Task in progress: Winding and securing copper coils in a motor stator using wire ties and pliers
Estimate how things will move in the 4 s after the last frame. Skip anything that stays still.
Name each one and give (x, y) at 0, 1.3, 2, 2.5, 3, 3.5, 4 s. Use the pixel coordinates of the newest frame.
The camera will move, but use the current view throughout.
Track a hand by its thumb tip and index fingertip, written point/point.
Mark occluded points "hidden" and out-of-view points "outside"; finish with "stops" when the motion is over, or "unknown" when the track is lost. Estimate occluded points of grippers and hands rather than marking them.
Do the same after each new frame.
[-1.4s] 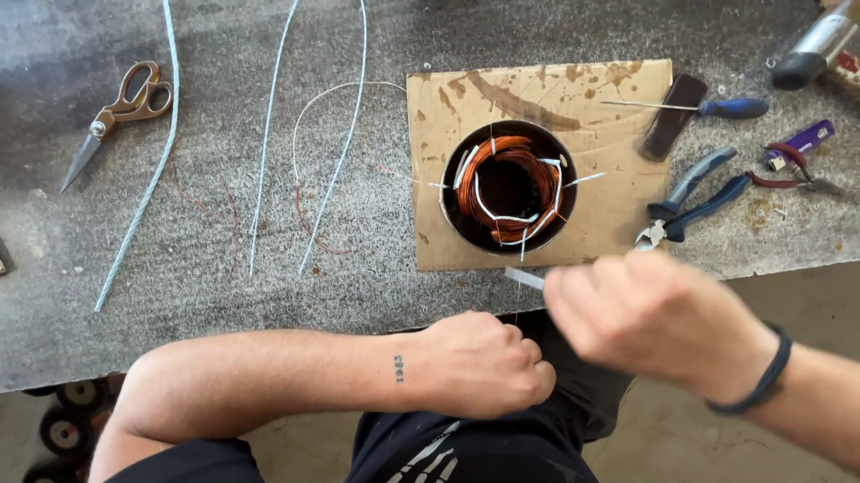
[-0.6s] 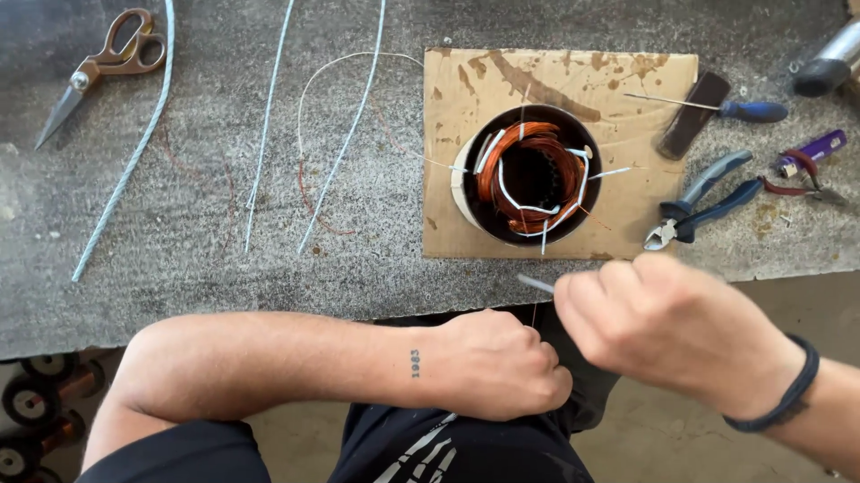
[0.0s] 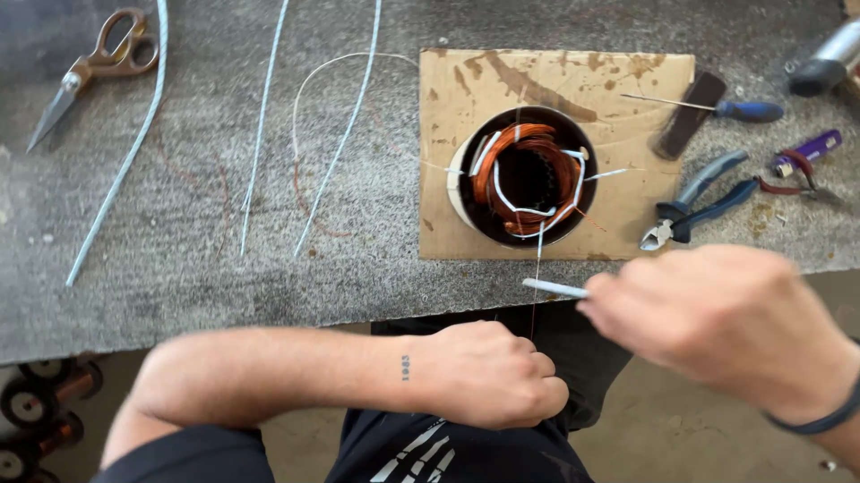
flat steel knife blade: (562, 288) (532, 263) (523, 289) (519, 292) (581, 282) (544, 289) (547, 287)
left hand: (545, 404)/(528, 392) (519, 305)/(492, 352) (516, 314)/(488, 353) (518, 317)/(488, 360) (532, 325)/(489, 342) (534, 329)/(492, 342) (520, 331)/(490, 340)
right hand: (589, 295)/(623, 307) (538, 281)/(523, 263) (518, 299)/(505, 286) (520, 297)/(508, 289) (569, 292)/(572, 279) (519, 288)/(531, 281) (542, 290)/(546, 280)

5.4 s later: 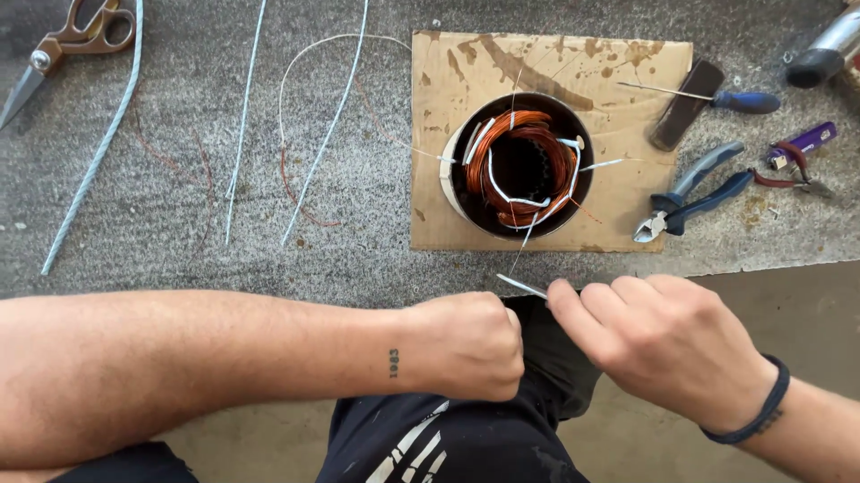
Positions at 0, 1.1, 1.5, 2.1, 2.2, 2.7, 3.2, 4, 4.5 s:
flat steel knife blade: (529, 288) (529, 271) (528, 265) (526, 255) (526, 254) (581, 258) (602, 210) (595, 226) (595, 226)
left hand: (494, 354)/(472, 364) (524, 327)/(509, 361) (524, 335)/(506, 370) (516, 340)/(496, 374) (514, 337)/(488, 368) (525, 383)/(473, 376) (435, 341)/(409, 349) (341, 281)/(346, 271) (323, 295)/(334, 285)
right hand: (589, 298)/(568, 293) (525, 275)/(510, 264) (512, 288)/(497, 279) (512, 291)/(499, 279) (523, 276)/(510, 267) (583, 266)/(592, 263) (608, 222)/(623, 202) unknown

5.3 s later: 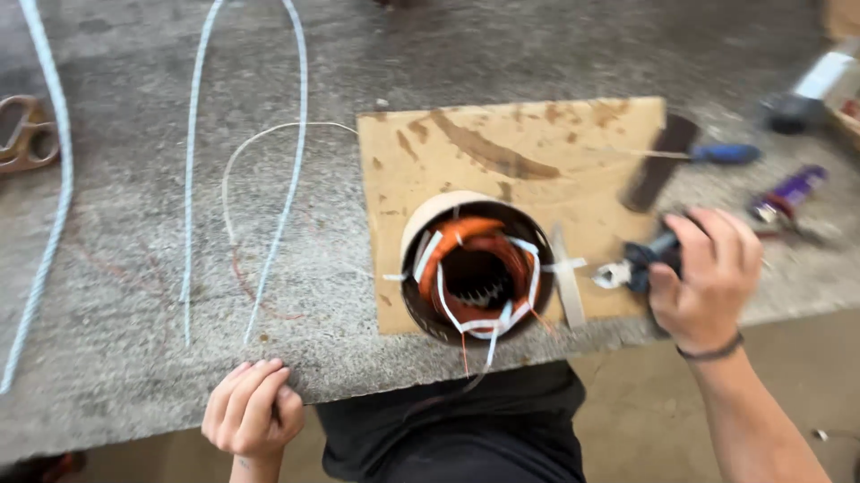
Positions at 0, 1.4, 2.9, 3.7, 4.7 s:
blue-handled cutting pliers: (648, 262) (484, 390) (467, 383) (484, 411) (629, 311)
left hand: (272, 386)/(286, 374) (425, 400)/(443, 389) (405, 402)/(421, 389) (351, 380)/(362, 367) (194, 320)/(187, 315)
right hand: (659, 272)/(669, 220) (495, 422)/(468, 388) (466, 414)/(444, 357) (493, 430)/(467, 376) (611, 295)/(635, 275)

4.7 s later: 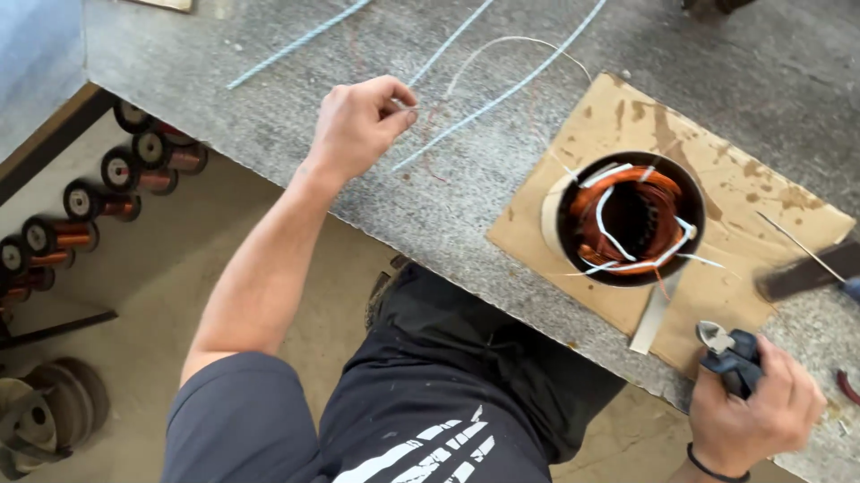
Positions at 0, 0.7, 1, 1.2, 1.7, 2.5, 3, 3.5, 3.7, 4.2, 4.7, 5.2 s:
blue-handled cutting pliers: (734, 362) (766, 359) (754, 345) (740, 342) (743, 341) (518, 231) (519, 227) (521, 226) (525, 227) (526, 226) (525, 227) (520, 293)
left hand: (414, 116)/(414, 109) (340, 29)/(341, 12) (437, 91)/(451, 62) (531, 159)/(572, 116) (488, 134)/(497, 137) (492, 144)/(485, 174) (489, 142)/(479, 171) (486, 145)/(476, 175) (487, 143)/(476, 173) (487, 149)/(478, 177) (485, 144)/(475, 175) (496, 92)/(487, 107)
right hand: (723, 341)/(762, 337) (738, 340)/(790, 335) (729, 333)/(777, 329) (726, 335)/(770, 328) (736, 340)/(775, 331) (483, 237)/(491, 217) (487, 224)/(492, 206) (491, 226)/(496, 212) (492, 223)/(495, 214) (494, 222)/(497, 214) (494, 222)/(498, 215) (502, 293)/(517, 256)

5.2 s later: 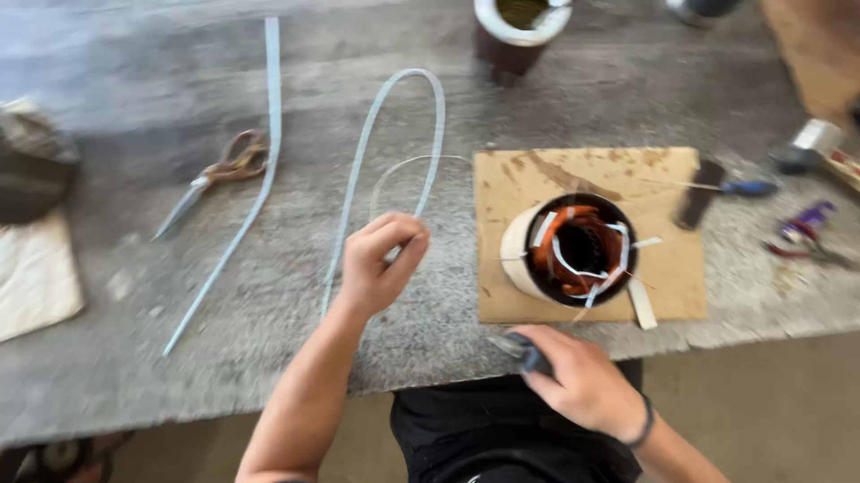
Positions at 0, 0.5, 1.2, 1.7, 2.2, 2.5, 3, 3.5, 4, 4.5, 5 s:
motor stator with copper coils: (574, 250) (574, 250) (574, 250) (574, 250) (571, 250) (561, 244) (553, 237) (571, 237) (560, 227) stops
blue-handled cutting pliers: (529, 354) (702, 310) (682, 248) (680, 263) (671, 255) (671, 255) (671, 255) (671, 255) (671, 255) (670, 256) (606, 381)
left hand: (420, 238)/(418, 250) (305, 289)/(303, 288) (340, 293)/(343, 290) (553, 344)/(524, 275) (543, 358)/(520, 267) (508, 282)/(494, 219) (471, 270)/(471, 239) (544, 342)/(505, 245) (487, 304)/(502, 294) (513, 372)/(520, 369) (513, 368)/(524, 370)
right hand: (522, 370)/(509, 331) (677, 309)/(696, 294) (683, 258)/(695, 234) (679, 273)/(705, 233) (612, 287)/(622, 231) (595, 323)/(628, 256) (609, 312)/(649, 252) (559, 319)/(607, 257) (640, 291)/(663, 259) (671, 280)/(701, 239) (602, 408)/(582, 364)

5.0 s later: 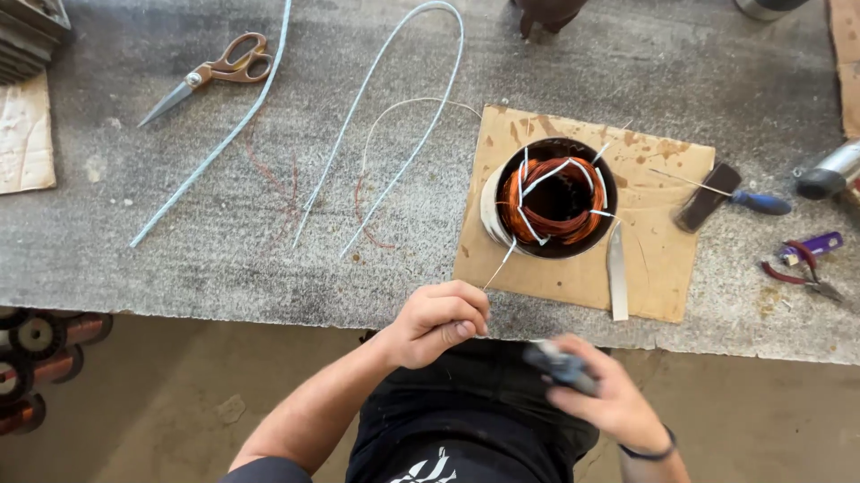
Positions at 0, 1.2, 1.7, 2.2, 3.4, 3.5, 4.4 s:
motor stator with copper coils: (554, 197) (554, 197) (554, 197) (554, 197) (549, 203) (550, 202) (573, 210)
blue-handled cutting pliers: (564, 368) (515, 316) (502, 320) (586, 308) (701, 309) (695, 301) (659, 258)
left hand: (469, 326)/(481, 333) (451, 313)/(468, 329) (445, 316)/(460, 333) (292, 232)/(295, 233) (507, 295)/(480, 220) (512, 294)/(481, 218) (492, 269)/(493, 229)
right hand: (553, 390)/(545, 346) (521, 344)/(506, 300) (524, 350)/(502, 299) (595, 331)/(590, 288) (600, 279)/(640, 238) (581, 271)/(620, 215) (627, 291)/(652, 253)

